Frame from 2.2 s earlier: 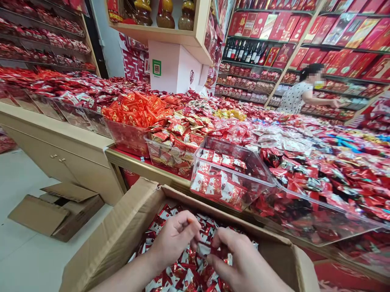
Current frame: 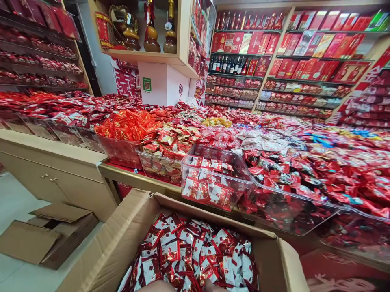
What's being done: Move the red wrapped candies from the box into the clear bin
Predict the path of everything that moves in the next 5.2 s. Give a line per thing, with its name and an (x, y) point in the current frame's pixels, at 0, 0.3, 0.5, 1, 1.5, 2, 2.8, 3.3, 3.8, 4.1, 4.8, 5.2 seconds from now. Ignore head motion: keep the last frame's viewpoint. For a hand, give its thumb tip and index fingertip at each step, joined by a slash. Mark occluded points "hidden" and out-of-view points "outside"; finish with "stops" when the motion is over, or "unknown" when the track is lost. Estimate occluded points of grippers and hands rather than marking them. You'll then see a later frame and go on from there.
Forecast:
red and white wrapped candy: hidden hidden (202, 266) (205, 257) (202, 251) (205, 263) (204, 263) (210, 258) (205, 250) (205, 250) (234, 159) (214, 164)

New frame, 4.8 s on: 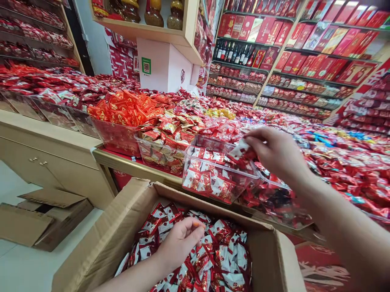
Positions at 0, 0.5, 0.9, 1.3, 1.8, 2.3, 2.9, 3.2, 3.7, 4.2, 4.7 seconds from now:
red and white wrapped candy: (241, 152) (215, 157) (208, 157) (205, 167) stops
red and white wrapped candy: hidden hidden hidden hidden hidden hidden hidden (202, 238) (199, 240) (207, 224) (206, 234)
left hand: (204, 227)/(205, 230) (201, 246)/(203, 246) (200, 252)/(203, 251) (200, 253)/(203, 252) (200, 255)/(202, 256) outside/(190, 283) (192, 266)/(196, 254) (202, 234)/(205, 232) (199, 221)/(200, 230) (201, 231)/(197, 230) (202, 237)/(200, 226)
right hand: (245, 146)/(240, 146) (219, 164)/(217, 165) (214, 160)/(214, 162) (208, 174)/(208, 174) (214, 177)/(210, 177) (227, 155)/(226, 156) (207, 258)/(201, 259) (205, 239)/(204, 245) (206, 236)/(208, 246) (211, 233)/(209, 234) (209, 246)/(207, 243)

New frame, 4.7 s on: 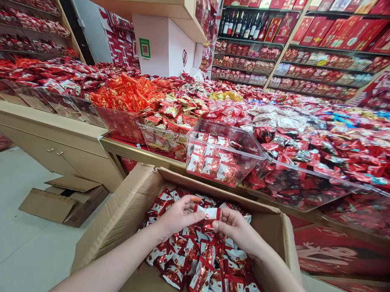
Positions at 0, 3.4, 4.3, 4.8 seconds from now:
red and white wrapped candy: hidden (229, 246) (210, 219) (213, 221)
left hand: (205, 216)/(203, 206) (201, 247)/(206, 239) (208, 214)/(209, 207) (210, 217)/(211, 213)
right hand: (212, 223)/(210, 222) (238, 248)/(232, 249) (221, 229)/(214, 225) (221, 214)/(221, 220)

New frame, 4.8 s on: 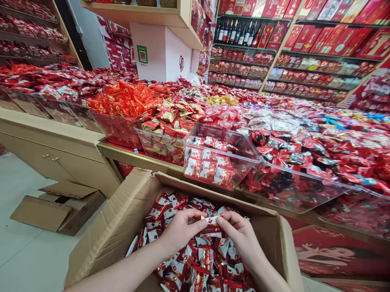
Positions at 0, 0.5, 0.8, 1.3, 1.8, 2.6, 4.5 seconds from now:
red and white wrapped candy: (211, 225) (215, 221) (212, 223) (209, 217) (210, 227) (207, 213) (223, 147)
left hand: (208, 222)/(209, 217) (199, 209)/(202, 213) (206, 224)/(208, 212) (202, 212)/(206, 211) (201, 211)/(206, 215) (208, 226)/(207, 214) (202, 255)/(208, 250)
right hand: (219, 218)/(219, 224) (228, 216)/(227, 220) (223, 219)/(220, 220) (220, 217)/(220, 218) (222, 224)/(221, 223) (213, 214)/(215, 221) (232, 158)/(227, 158)

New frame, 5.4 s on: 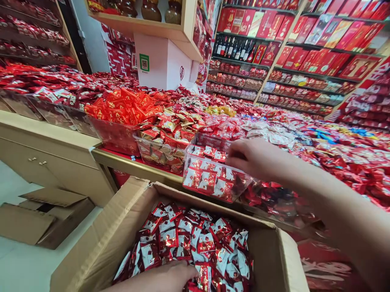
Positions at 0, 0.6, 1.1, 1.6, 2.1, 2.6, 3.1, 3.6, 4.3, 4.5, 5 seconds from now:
red and white wrapped candy: hidden hidden hidden (205, 242) (201, 238) (202, 244) (203, 233) (198, 234) (197, 239) (202, 226) (198, 153)
left hand: outside/(199, 284) outside/(195, 277) (193, 266)/(196, 258) (205, 254)/(205, 230) (205, 233)/(204, 238) (200, 226)/(199, 242) (201, 229)/(197, 232) (203, 230)/(201, 233) (207, 248)/(197, 243) (194, 220)/(197, 231) (200, 250)/(204, 250)
right hand: (228, 171)/(229, 174) (216, 257)/(213, 238) (224, 252)/(218, 234) (207, 237)/(209, 232) (208, 230)/(207, 232) (209, 231)/(210, 238) (210, 231)/(214, 239) (205, 236)/(210, 244) (204, 236)/(204, 241) (214, 215)/(218, 223) (195, 166)/(199, 163)

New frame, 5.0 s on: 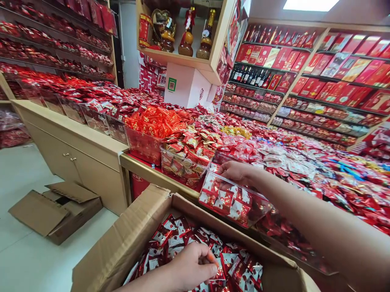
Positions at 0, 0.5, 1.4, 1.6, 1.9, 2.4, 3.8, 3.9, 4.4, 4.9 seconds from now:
red and white wrapped candy: hidden hidden (216, 272) (216, 271) (215, 258) (223, 252) (221, 251) (221, 251) (221, 256) (218, 254)
left hand: (217, 271)/(220, 271) outside outside/(205, 288) outside/(209, 277) (220, 265)/(219, 267) (223, 257)/(222, 254) (225, 248)/(222, 243) (225, 248)/(220, 241) (224, 253)/(218, 245) (224, 259)/(219, 239)
right hand: (215, 182)/(220, 179) (218, 186)/(222, 177) outside outside (224, 273)/(221, 267) (228, 254)/(225, 264) (230, 254)/(228, 253) (230, 254)/(229, 258) (232, 256)/(231, 261) (232, 254)/(228, 251)

